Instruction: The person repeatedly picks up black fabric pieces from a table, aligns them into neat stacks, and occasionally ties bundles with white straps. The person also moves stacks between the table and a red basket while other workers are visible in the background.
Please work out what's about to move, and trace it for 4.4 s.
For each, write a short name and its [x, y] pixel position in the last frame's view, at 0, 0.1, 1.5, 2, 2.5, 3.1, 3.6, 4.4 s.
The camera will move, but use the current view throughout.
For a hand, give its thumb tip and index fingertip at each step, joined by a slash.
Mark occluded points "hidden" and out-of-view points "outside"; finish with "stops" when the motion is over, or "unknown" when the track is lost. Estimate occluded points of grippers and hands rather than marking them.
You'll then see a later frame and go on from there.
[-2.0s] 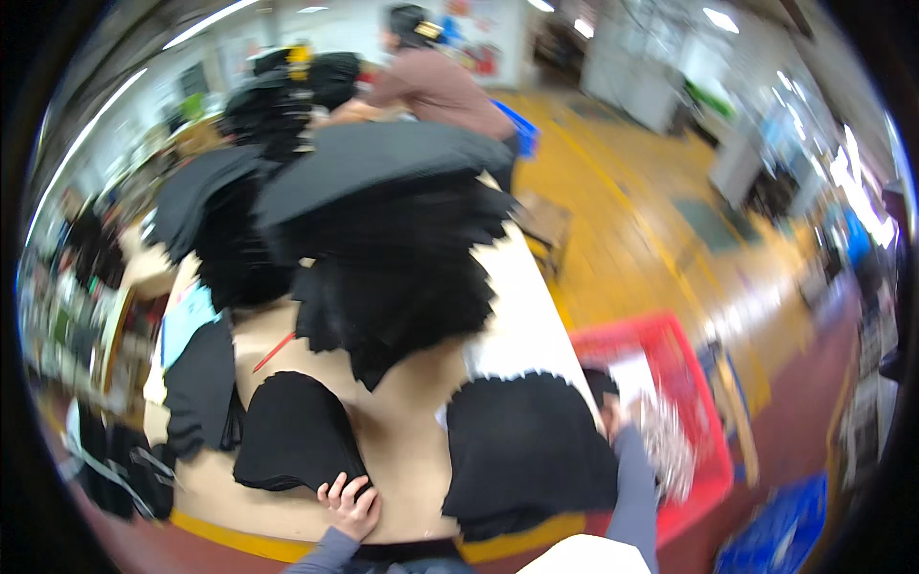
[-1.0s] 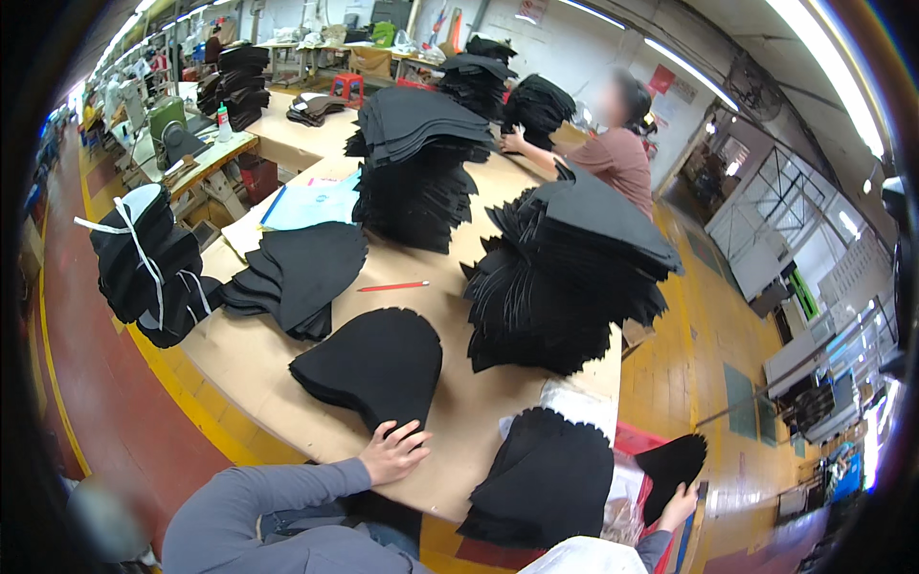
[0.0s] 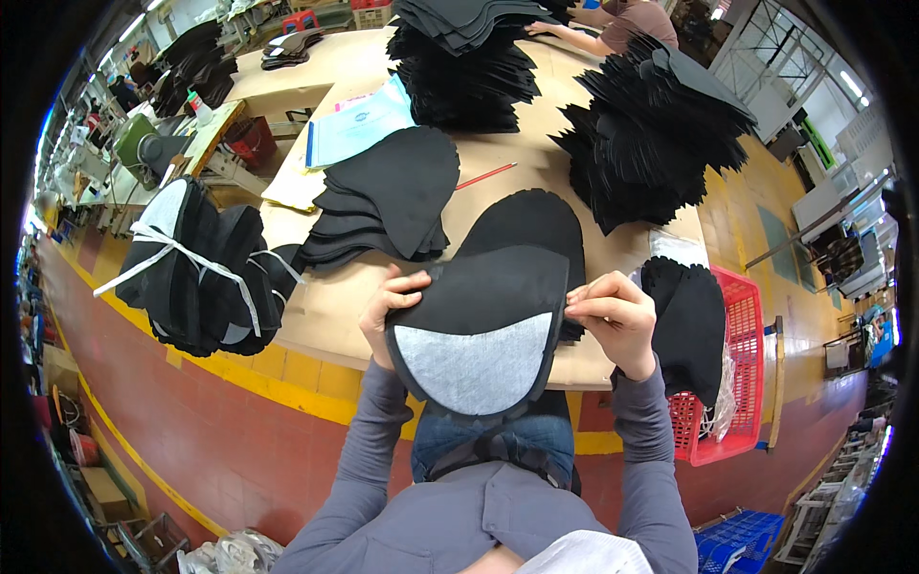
black fabric piece with white patch: [478, 327] [466, 336] [522, 262] hidden hidden hidden hidden hidden
thick stack of black fabric pieces: [528, 227] [528, 227] [528, 227] [536, 269] [533, 357] [544, 273] [567, 307] [602, 325]
left hand: [423, 308]/[418, 305] [406, 320]/[405, 303] [489, 249]/[459, 212] [478, 287]/[454, 257] [477, 371]/[469, 321] [509, 296]/[492, 252] [502, 325]/[493, 278] [523, 353]/[485, 287]
right hand: [570, 312]/[577, 310] [582, 295]/[591, 293] [638, 320]/[653, 292] [531, 319]/[567, 288] [537, 373]/[571, 344] [559, 306]/[584, 280] [559, 357]/[576, 328] [587, 339]/[607, 284]

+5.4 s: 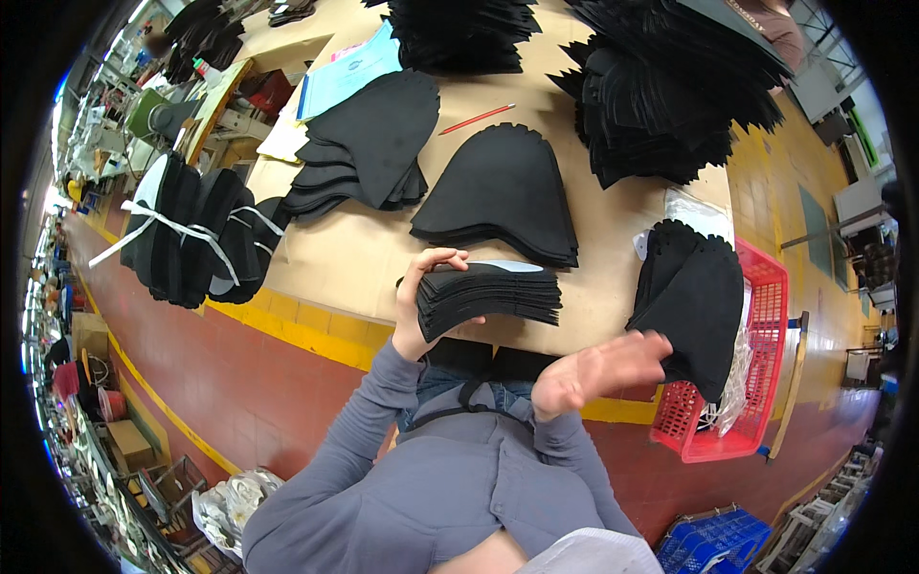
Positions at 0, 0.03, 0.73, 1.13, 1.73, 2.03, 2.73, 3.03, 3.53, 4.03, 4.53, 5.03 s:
thick stack of black fabric pieces: [485, 294] [487, 294] [481, 269] [486, 291] [500, 291] [554, 311] [520, 289] [536, 292] [523, 294] [529, 295] [529, 296] [520, 293]
left hand: [485, 322]/[455, 248] [486, 321]/[454, 247] [481, 303]/[448, 230] [487, 305]/[445, 225] [438, 317]/[435, 269] [442, 360]/[493, 318] [506, 384]/[510, 331] [532, 384]/[507, 308] [521, 381]/[508, 325] [520, 385]/[502, 322] [505, 384]/[497, 316] [501, 376]/[507, 334]
right hand: [526, 383]/[636, 329] [515, 370]/[604, 310] [518, 333]/[576, 264] [491, 334]/[548, 245] [537, 332]/[564, 285] [611, 298]/[596, 254] [559, 257]/[578, 210] [579, 305]/[596, 265] [552, 317]/[593, 277] [551, 310]/[586, 277] [557, 312]/[574, 291] [584, 312]/[625, 285]

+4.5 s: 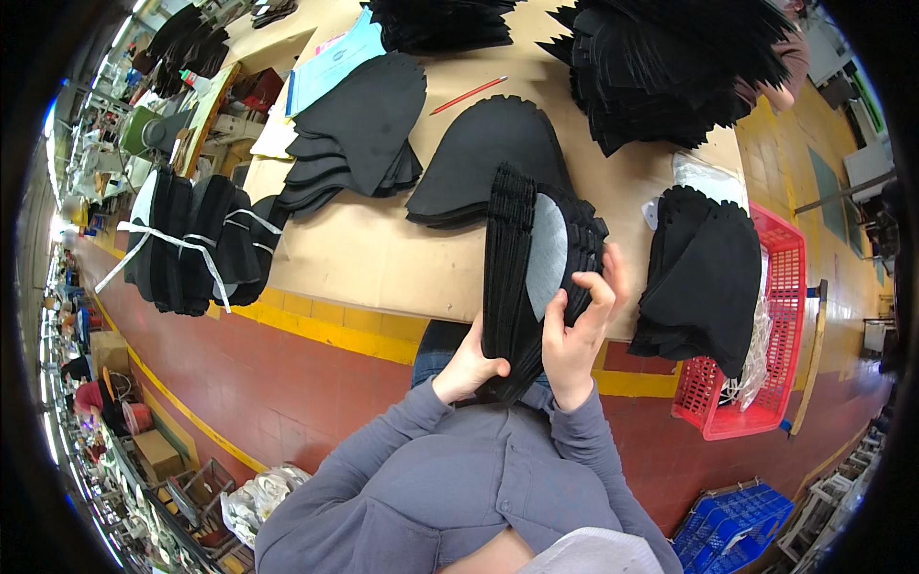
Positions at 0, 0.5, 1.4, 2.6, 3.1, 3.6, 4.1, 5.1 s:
thick stack of black fabric pieces: [534, 276] [525, 273] [515, 272] [520, 269] [522, 269] stops
left hand: [514, 370]/[504, 298] [509, 360]/[514, 316] [499, 352]/[507, 321] [497, 352]/[502, 316] [480, 353]/[503, 310] [489, 341]/[499, 310] [485, 348]/[500, 309] [480, 340]/[500, 303]
right hand: [563, 291]/[578, 268] [591, 290]/[634, 259] [551, 291]/[578, 257] [514, 286]/[553, 254] [547, 288]/[546, 260] [513, 287]/[547, 257] [521, 288]/[546, 259] [524, 289]/[532, 276]

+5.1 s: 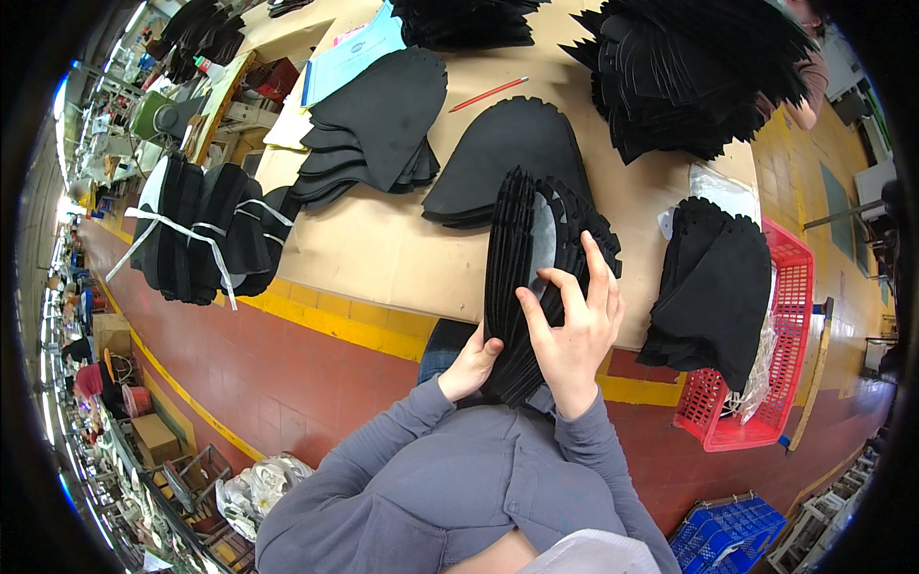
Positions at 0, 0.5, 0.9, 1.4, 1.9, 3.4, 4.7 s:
thick stack of black fabric pieces: [543, 273] [544, 272] [550, 276] [562, 278] [596, 300] [573, 276] [516, 293]
left hand: [491, 342]/[511, 306] [491, 345]/[509, 305] [493, 347]/[510, 299] [531, 367]/[500, 293] [475, 272]/[489, 251] [536, 371]/[543, 281] [480, 282]/[467, 242]
right hand: [540, 294]/[548, 282] [520, 297]/[546, 289] [540, 295]/[547, 286] [554, 300]/[607, 266] [608, 326]/[670, 310] [566, 313]/[626, 288] [559, 272]/[575, 260]

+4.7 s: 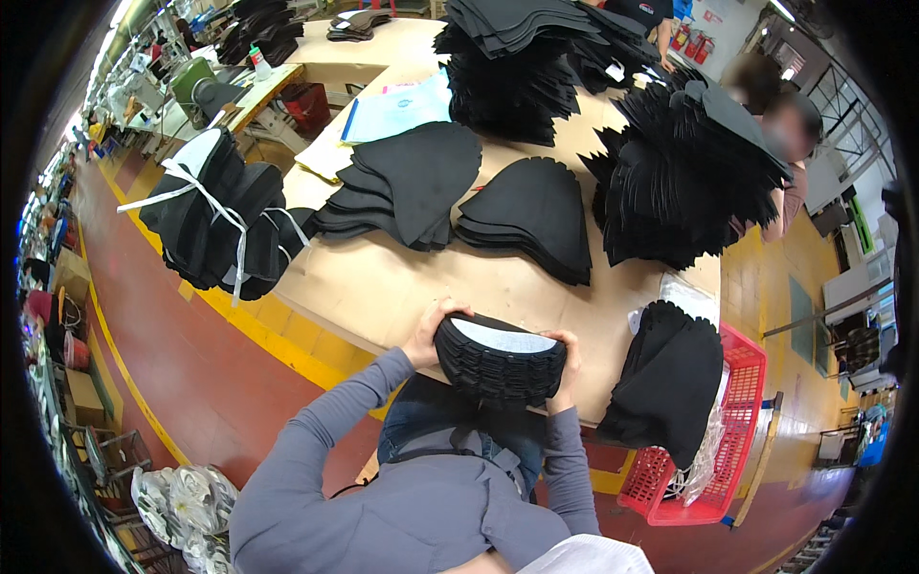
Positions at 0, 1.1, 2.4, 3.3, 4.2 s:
thick stack of black fabric pieces: [498, 359] [390, 291] [547, 330] [521, 347] [525, 353]
small batch of scalloped black fabric: [665, 379] [665, 379] [665, 379] [668, 368] [565, 354]
left hand: [467, 344]/[465, 306] [340, 293]/[338, 297] [512, 311]/[558, 315] [489, 349]/[505, 346] [487, 375]/[498, 364]
right hand: [539, 347]/[554, 339] [433, 325]/[457, 304] [588, 425]/[619, 403] [697, 396]/[723, 389] [586, 400]/[605, 391]

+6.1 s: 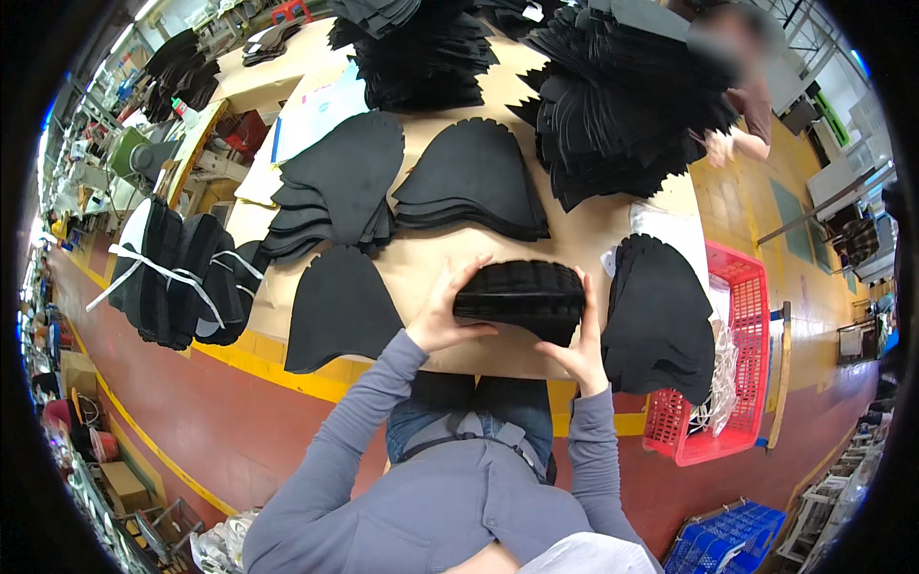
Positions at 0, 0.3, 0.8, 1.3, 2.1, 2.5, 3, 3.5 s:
thick stack of black fabric pieces: [520, 298] [526, 284] [524, 288] [490, 318] [515, 292] [523, 315] [513, 352] [538, 339]
left hand: [495, 334]/[480, 258] [499, 322]/[480, 238] [495, 323]/[503, 285] [471, 339]/[457, 272] [487, 327]/[473, 259] [488, 319]/[492, 271] [484, 334]/[489, 307] [470, 430]/[506, 347]
right hand: [534, 343]/[588, 272] [550, 335]/[604, 271] [543, 328]/[575, 283] [508, 333]/[540, 286] [541, 338]/[570, 297] [560, 325]/[580, 301] [551, 331]/[557, 310] [540, 314]/[545, 271]

